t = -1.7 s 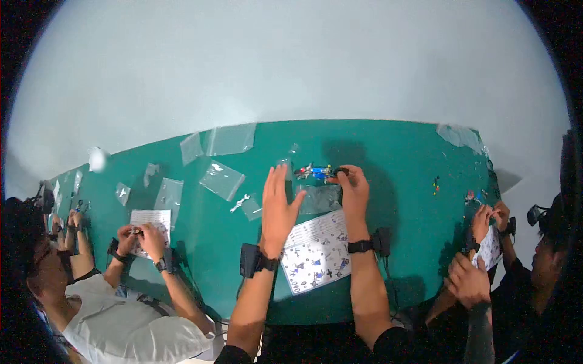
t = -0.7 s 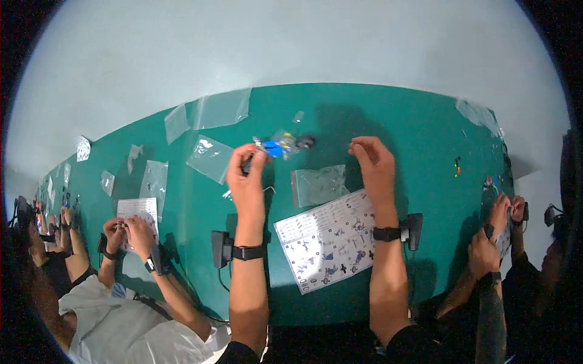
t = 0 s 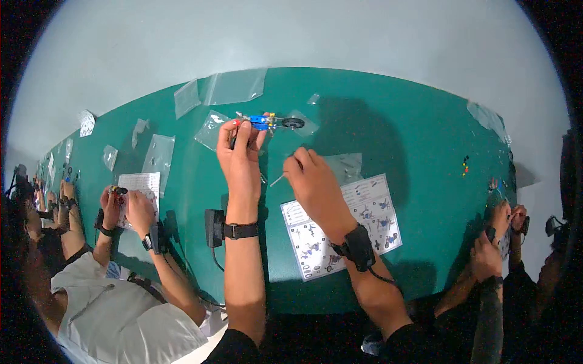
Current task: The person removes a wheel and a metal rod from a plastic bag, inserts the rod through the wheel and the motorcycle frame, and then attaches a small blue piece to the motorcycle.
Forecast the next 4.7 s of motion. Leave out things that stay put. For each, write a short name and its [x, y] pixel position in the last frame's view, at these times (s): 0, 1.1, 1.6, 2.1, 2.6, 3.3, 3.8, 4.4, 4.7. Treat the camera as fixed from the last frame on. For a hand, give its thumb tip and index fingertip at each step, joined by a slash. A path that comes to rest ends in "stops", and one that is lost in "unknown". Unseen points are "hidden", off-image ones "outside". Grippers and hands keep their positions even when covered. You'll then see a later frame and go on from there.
small blue toy motorcycle: [262, 123] [300, 132] [319, 135] [317, 129] [315, 130] [319, 129] stops
thin metal screwdriver: [280, 178] [332, 137] [336, 134] [334, 135] [324, 140] stops
left hand: [243, 123]/[240, 123] [286, 127]/[286, 130] [306, 135]/[306, 136] [312, 137]/[305, 130] [311, 140]/[303, 132] [313, 139]/[309, 133] [316, 141]/[304, 131] [317, 142]/[310, 130] [317, 141]/[310, 129]
right hand: [291, 175]/[291, 169] [334, 146]/[332, 136] [341, 137]/[339, 134] [339, 139]/[341, 135] [328, 146]/[328, 143] [332, 146]/[330, 140] stops

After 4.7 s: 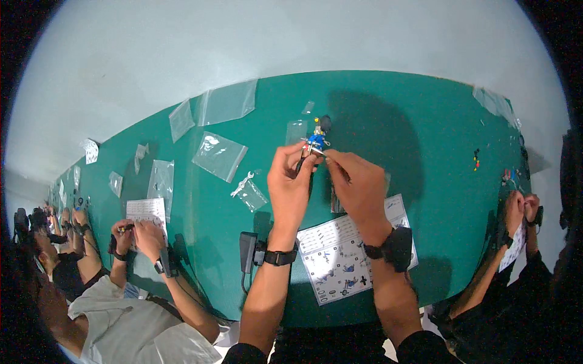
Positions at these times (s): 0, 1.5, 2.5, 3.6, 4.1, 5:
small blue toy motorcycle: [316, 142] [330, 148] [334, 150] [329, 143] [333, 144] [324, 142]
thin metal screwdriver: [322, 154] [335, 163] [337, 166] [331, 164] [334, 159] hidden
left hand: [313, 156]/[305, 143] [326, 168]/[321, 155] [330, 169]/[323, 154] [327, 166]/[315, 152] [311, 158]/[317, 157] [314, 167]/[313, 152]
right hand: [332, 164]/[329, 151] [340, 165]/[337, 167] [343, 164]/[334, 173] [337, 164]/[331, 169] [338, 162]/[332, 159] [342, 163]/[341, 162]

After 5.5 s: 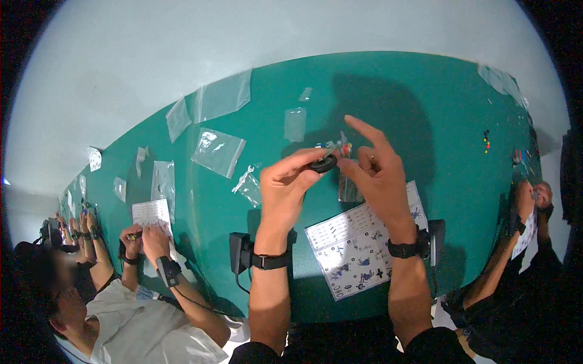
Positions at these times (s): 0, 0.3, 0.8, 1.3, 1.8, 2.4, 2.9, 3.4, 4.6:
small blue toy motorcycle: [332, 155] [324, 160] [329, 163] [330, 165] [347, 158] [314, 150] [298, 157] [306, 155] [300, 159]
left hand: [318, 174]/[322, 153] [307, 169]/[314, 145] [307, 167]/[311, 150] [310, 170]/[317, 153] [330, 162]/[332, 155] [308, 156]/[298, 133] [293, 155]/[285, 137] [305, 162]/[299, 145] [306, 160]/[293, 145]
right hand: [341, 165]/[344, 128] [332, 171]/[331, 145] [330, 174]/[331, 151] [334, 170]/[334, 150] [340, 167]/[350, 148] [320, 173]/[317, 148] [344, 155]/[328, 144] [333, 164]/[328, 148] [344, 157]/[341, 155]

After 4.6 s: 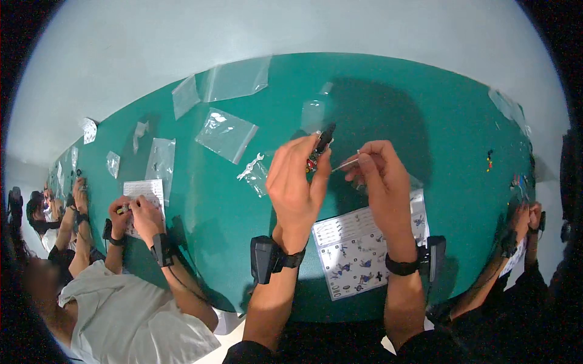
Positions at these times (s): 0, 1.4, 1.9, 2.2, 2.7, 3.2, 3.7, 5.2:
small blue toy motorcycle: [319, 151] [337, 160] [328, 159] [320, 155] [317, 154] [319, 155] stops
thin metal screwdriver: [346, 164] [360, 157] [362, 150] [356, 148] [348, 153] [353, 153] [354, 154] [342, 153]
left hand: [324, 154]/[314, 136] [341, 163]/[335, 150] [333, 160]/[330, 147] [325, 156]/[319, 143] [324, 154]/[317, 143] [324, 157]/[319, 142] stops
right hand: [361, 156]/[358, 154] [363, 158]/[368, 144] [374, 154]/[367, 141] [368, 162]/[360, 149] [364, 162]/[359, 155] [370, 160]/[369, 149] [371, 166]/[371, 151] [355, 180]/[350, 153]

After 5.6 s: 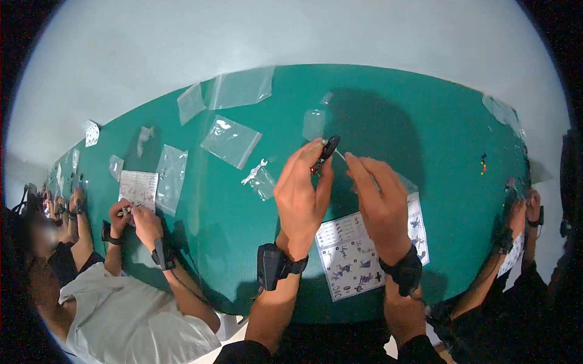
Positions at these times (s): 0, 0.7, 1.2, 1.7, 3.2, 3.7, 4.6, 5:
small blue toy motorcycle: [324, 157] [345, 158] [353, 160] [360, 165] [364, 161] [368, 168] [370, 330] [348, 362]
thin metal screwdriver: [343, 157] [372, 174] [375, 176] [378, 180] [388, 180] [384, 182] [382, 326] [360, 353]
left hand: [326, 162]/[318, 145] [350, 172]/[351, 155] [352, 174]/[355, 152] [352, 178]/[358, 154] [363, 180]/[364, 170] [366, 178]/[366, 179] [370, 336]/[364, 321] [341, 354]/[352, 348]
right hand: [353, 183]/[349, 156] [372, 189]/[372, 173] [374, 188]/[372, 178] [382, 184]/[368, 190] [392, 184]/[387, 187] [389, 184]/[383, 197] [393, 323]/[383, 330] [365, 354]/[361, 358]

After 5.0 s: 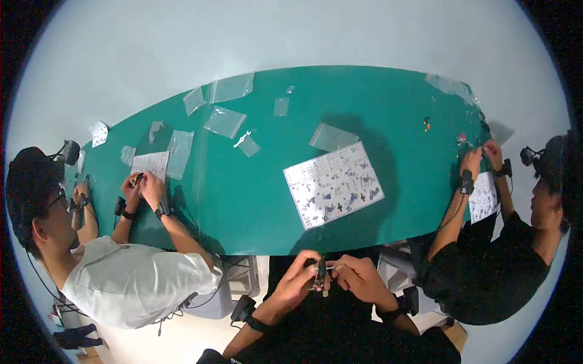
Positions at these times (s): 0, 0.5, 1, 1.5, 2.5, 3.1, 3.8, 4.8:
small blue toy motorcycle: [322, 276] [321, 241] [316, 251] [316, 251] [295, 117] [286, 88] [291, 88] [294, 86]
thin metal screwdriver: [332, 268] [333, 228] [331, 236] [324, 239] [311, 111] [297, 84] [300, 83] [306, 85]
left hand: [313, 264]/[324, 262] [315, 229]/[322, 230] [300, 234]/[312, 235] [303, 235]/[314, 233] [286, 103]/[301, 103] [274, 77]/[287, 75] [278, 76]/[293, 75] [288, 74]/[298, 78]
right hand: [336, 266]/[334, 275] [336, 229]/[333, 227] [336, 234]/[338, 232] [329, 245]/[331, 241] [317, 115]/[315, 114] [302, 88]/[301, 85] [305, 87]/[302, 81] [313, 86]/[309, 83]

